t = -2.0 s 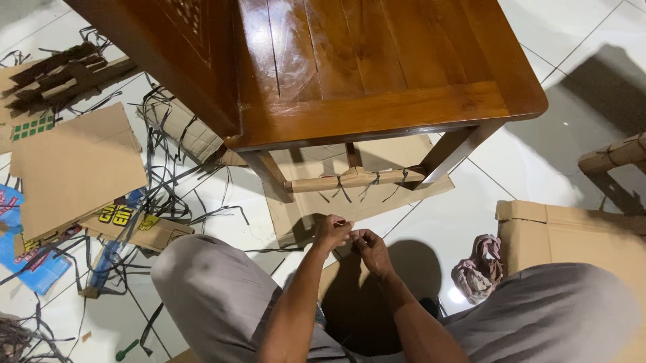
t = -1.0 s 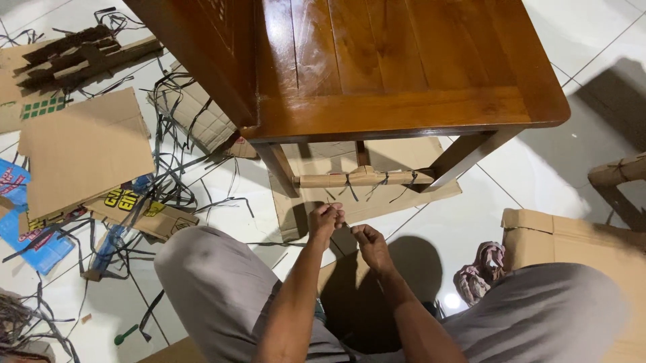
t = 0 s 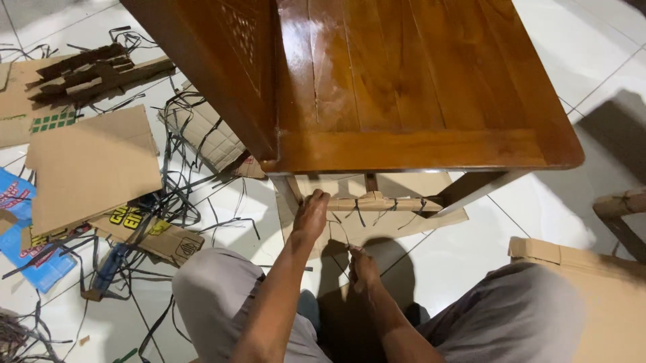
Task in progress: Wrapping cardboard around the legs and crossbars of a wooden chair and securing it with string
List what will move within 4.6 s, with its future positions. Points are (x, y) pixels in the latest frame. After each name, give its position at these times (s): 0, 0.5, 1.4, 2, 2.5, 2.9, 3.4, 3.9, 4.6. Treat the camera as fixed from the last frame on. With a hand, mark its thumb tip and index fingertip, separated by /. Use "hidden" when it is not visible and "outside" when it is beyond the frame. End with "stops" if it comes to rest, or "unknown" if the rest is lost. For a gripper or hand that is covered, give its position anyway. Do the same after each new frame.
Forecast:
thin black string: (341, 228) (330, 225) (329, 224) (328, 220) (332, 220) (331, 222) (332, 216) (332, 210) (333, 198)
left hand: (319, 210)/(326, 201) (320, 212)/(324, 204) (324, 215)/(324, 203) (323, 215)/(325, 204) (331, 213)/(326, 196) (334, 200)/(334, 195) stops
right hand: (353, 246)/(352, 258) (336, 219)/(335, 216) (331, 220)/(329, 225) (337, 219)/(334, 220) (334, 218)/(335, 211) (332, 223)/(326, 212) (335, 218)/(331, 225) (335, 211)/(335, 215) (337, 208)/(339, 207)

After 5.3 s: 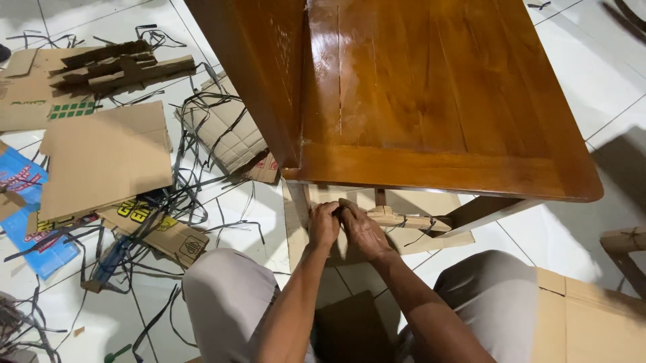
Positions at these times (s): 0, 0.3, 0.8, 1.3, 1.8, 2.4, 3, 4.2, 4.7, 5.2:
left hand: (335, 213)/(341, 208) (338, 213)/(342, 207) (338, 212)/(341, 209) (339, 212)/(341, 209) (339, 209)/(343, 207) (339, 218)/(344, 211) (337, 207)/(339, 206) (329, 202)/(330, 206) (334, 207)/(334, 207) (333, 207)/(337, 204)
right hand: (344, 223)/(339, 212) (347, 222)/(348, 215) (348, 212)/(355, 209) (346, 214)/(348, 212) (348, 215)/(350, 212) (347, 219)/(347, 225) (345, 215)/(345, 218) (342, 226)/(339, 227) (342, 212)/(342, 215) (342, 213)/(339, 211)

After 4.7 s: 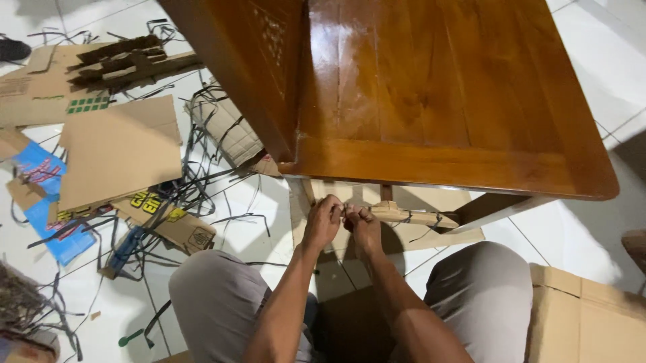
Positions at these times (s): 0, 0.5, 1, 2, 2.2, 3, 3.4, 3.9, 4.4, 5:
right hand: (348, 211)/(348, 214) (347, 212)/(345, 210) (349, 210)/(351, 211) (347, 212)/(347, 208) (346, 216)/(347, 208) (346, 216)/(350, 211) (348, 212)/(349, 217) (349, 223)/(350, 225) (347, 227)/(348, 229) (369, 247)/(371, 245)

